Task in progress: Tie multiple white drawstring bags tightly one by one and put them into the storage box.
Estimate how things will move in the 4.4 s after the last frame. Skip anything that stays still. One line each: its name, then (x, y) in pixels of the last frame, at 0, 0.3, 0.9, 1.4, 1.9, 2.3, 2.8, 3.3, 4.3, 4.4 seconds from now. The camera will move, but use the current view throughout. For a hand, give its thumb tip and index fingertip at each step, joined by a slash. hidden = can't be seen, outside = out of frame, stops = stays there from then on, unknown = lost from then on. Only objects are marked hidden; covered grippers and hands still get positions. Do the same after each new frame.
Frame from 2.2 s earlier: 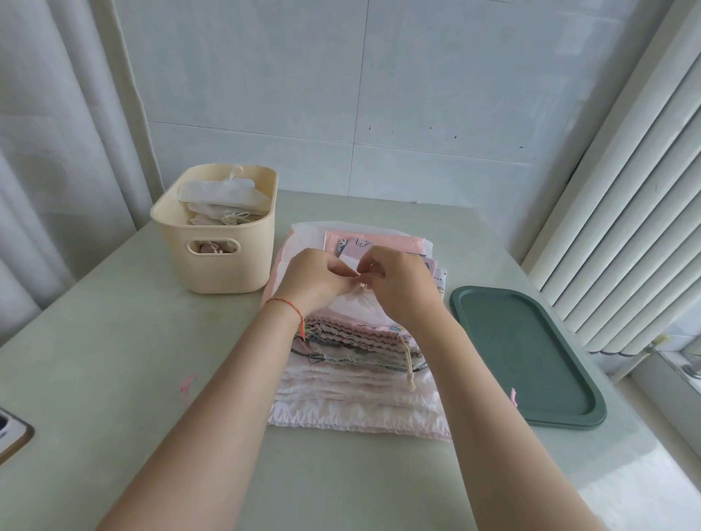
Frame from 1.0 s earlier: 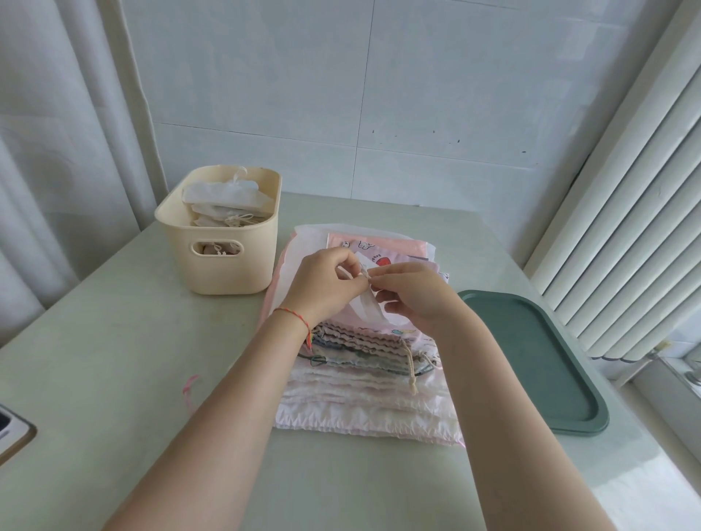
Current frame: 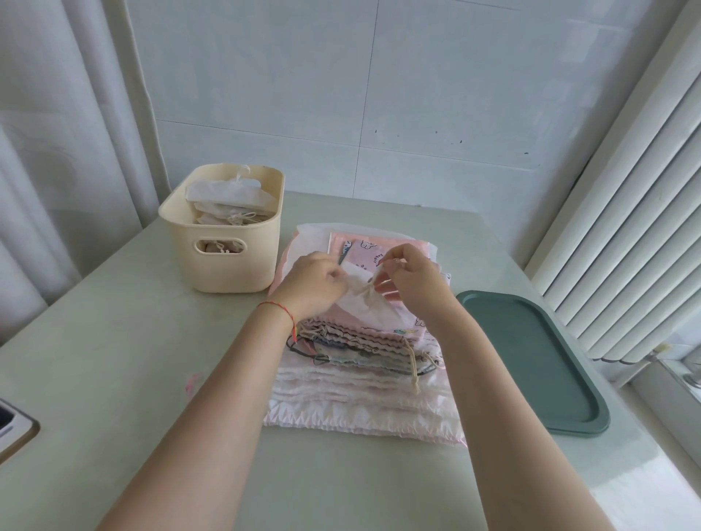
small white translucent drawstring bag: (368, 303) (364, 291) (352, 304) (361, 299) (338, 270) (262, 232) (234, 225) (229, 176) (205, 197) (197, 201)
left hand: (340, 281)/(347, 285) (339, 268)/(338, 280) (350, 286)/(324, 280) (343, 296)/(329, 297) (316, 231)/(315, 230) (222, 196)/(224, 184) (198, 186)/(198, 180) (202, 147)/(213, 177) (166, 201)/(173, 196) (160, 206)/(173, 200)
right hand: (390, 262)/(380, 265) (392, 286)/(396, 266) (370, 307)/(372, 285) (370, 308)/(380, 267) (344, 251)/(343, 240) (272, 193)/(279, 203) (225, 194)/(243, 208) (242, 145)/(241, 154) (229, 202)/(232, 194) (220, 218)/(233, 219)

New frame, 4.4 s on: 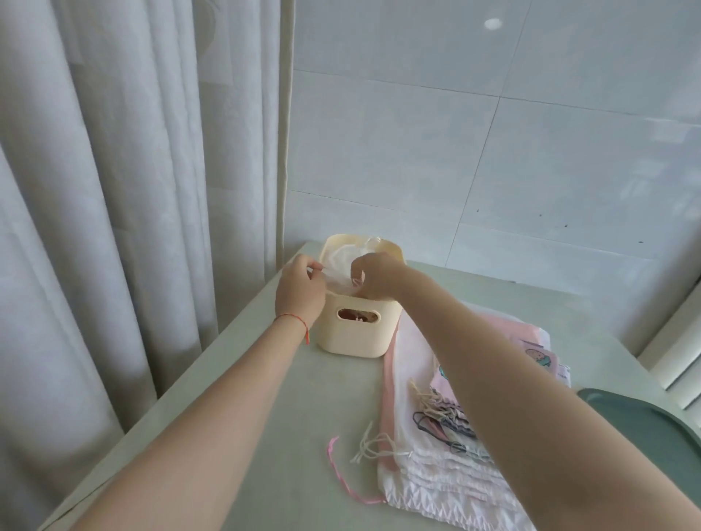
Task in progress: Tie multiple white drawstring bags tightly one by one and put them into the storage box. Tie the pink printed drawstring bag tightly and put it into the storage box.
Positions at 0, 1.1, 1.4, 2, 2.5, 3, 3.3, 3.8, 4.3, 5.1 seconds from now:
pink fruit-print drawstring bag: (445, 383) (445, 383) (498, 373) (503, 376) (503, 377) (491, 377) (493, 378) (500, 375) (516, 383) (523, 378)
left hand: (311, 274)/(322, 270) (475, 391)/(478, 391) (439, 400)/(453, 398) (447, 388)/(449, 393) (442, 387)/(442, 390) (414, 369)/(399, 388) (427, 380)/(416, 398) (413, 374)/(397, 404) (508, 402)/(517, 426) (528, 393)/(520, 425)
right hand: (356, 288)/(363, 288) (494, 411)/(500, 408) (545, 432)/(537, 437) (547, 429)/(542, 418) (570, 429)/(592, 455) (624, 416)/(637, 450) (521, 454)/(535, 444) (635, 413)/(649, 457) (551, 414)/(577, 451) (510, 437)/(515, 433)

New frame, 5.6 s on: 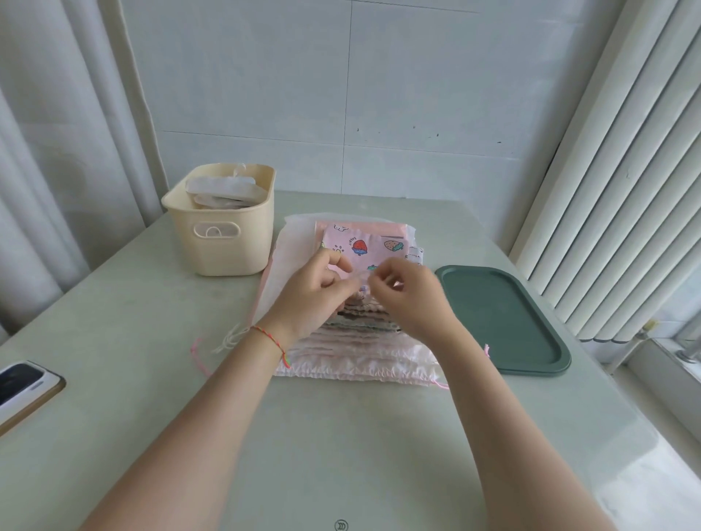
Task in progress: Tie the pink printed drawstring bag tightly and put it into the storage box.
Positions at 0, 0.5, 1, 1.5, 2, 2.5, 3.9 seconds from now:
pink fruit-print drawstring bag: (365, 256) (375, 265) (369, 258) (368, 260) (382, 264) (372, 264) (371, 268)
left hand: (356, 278)/(351, 276) (367, 250)/(370, 254) (345, 218)/(350, 224) (359, 228)/(359, 237) (378, 242)/(366, 265) (356, 226)/(362, 239) (358, 242)/(356, 235)
right hand: (373, 278)/(373, 286) (387, 243)/(399, 219) (390, 241)/(381, 242) (376, 231)/(388, 247) (374, 196)/(360, 190) (378, 230)/(368, 232) (366, 247)/(363, 228)

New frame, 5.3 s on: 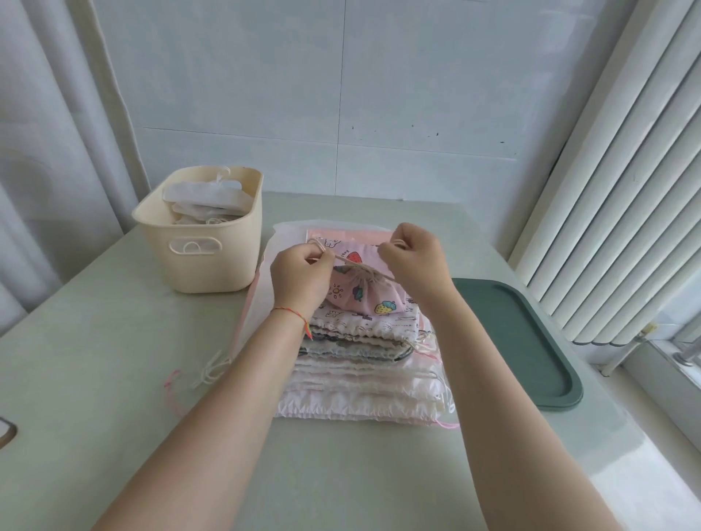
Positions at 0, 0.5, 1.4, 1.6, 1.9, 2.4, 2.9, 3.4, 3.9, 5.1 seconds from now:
left hand: (327, 250)/(327, 273) (306, 207)/(346, 247) (346, 253)/(341, 266) (351, 244)/(355, 259) (353, 250)/(353, 251) (363, 260)/(364, 270) (347, 259)/(351, 275) (348, 254)/(354, 260) (354, 258)/(348, 253) (351, 260)/(349, 268)
right hand: (389, 254)/(399, 254) (366, 271)/(371, 267) (377, 264)/(374, 262) (372, 265)/(367, 264) (351, 268)/(371, 275) (375, 212)/(360, 209) (358, 262)/(351, 257) (372, 256)/(364, 255) (364, 260)/(357, 253) (365, 259)/(357, 257)

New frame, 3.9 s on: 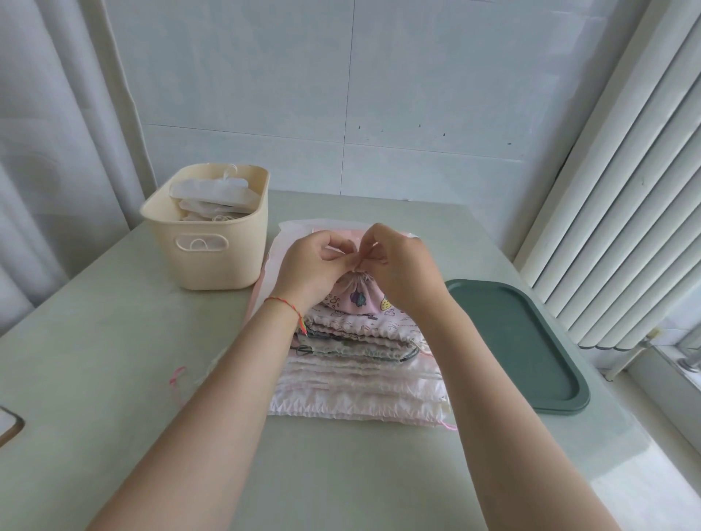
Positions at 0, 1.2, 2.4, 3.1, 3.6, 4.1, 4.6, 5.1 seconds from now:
pink fruit-print drawstring bag: (358, 292) (362, 293) (372, 293) (374, 296) (364, 288) (362, 290) (370, 296) (368, 287)
left hand: (360, 257)/(355, 252) (358, 260)/(355, 267) (361, 265)/(361, 261) (360, 277)/(341, 294) (351, 265)/(349, 273) (352, 267)/(349, 276) (355, 290)/(345, 297) (343, 260)/(339, 267)
right hand: (370, 260)/(364, 252) (372, 259)/(364, 257) (370, 263)/(363, 268) (380, 259)/(374, 263) (381, 249)/(373, 252) (385, 249)/(378, 250) (393, 257)/(384, 258) (372, 242)/(381, 255)

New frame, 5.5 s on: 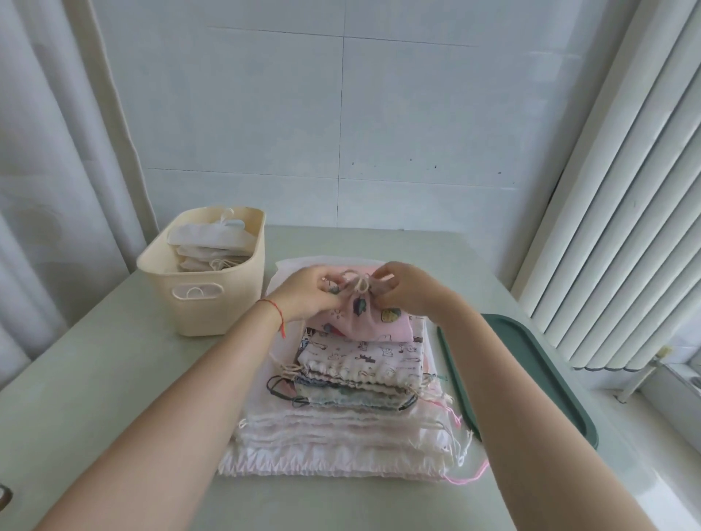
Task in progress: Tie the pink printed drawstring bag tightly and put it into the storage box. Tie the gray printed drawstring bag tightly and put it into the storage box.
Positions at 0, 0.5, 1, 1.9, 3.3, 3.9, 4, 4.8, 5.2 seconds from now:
pink fruit-print drawstring bag: (364, 312) (362, 314) (360, 300) (171, 243) (202, 259) stops
light gray animal-print drawstring bag: (361, 355) (361, 355) (361, 355) (361, 355) (361, 355) (365, 321) (362, 322) (363, 317) (363, 323)
left hand: (351, 300)/(348, 285) (343, 301)/(335, 277) (340, 269)/(342, 268) (145, 258)/(166, 241) (326, 355)/(336, 338) (305, 350)/(313, 349) (302, 352)/(311, 346) (280, 332)/(253, 369) (264, 321)/(263, 345)
right hand: (372, 301)/(371, 280) (387, 295)/(386, 287) (346, 290)/(362, 270) (213, 247)/(201, 250) (355, 378)/(364, 364) (391, 367)/(398, 351) (396, 365)/(397, 347) (437, 340)/(449, 377) (456, 354)/(453, 361)

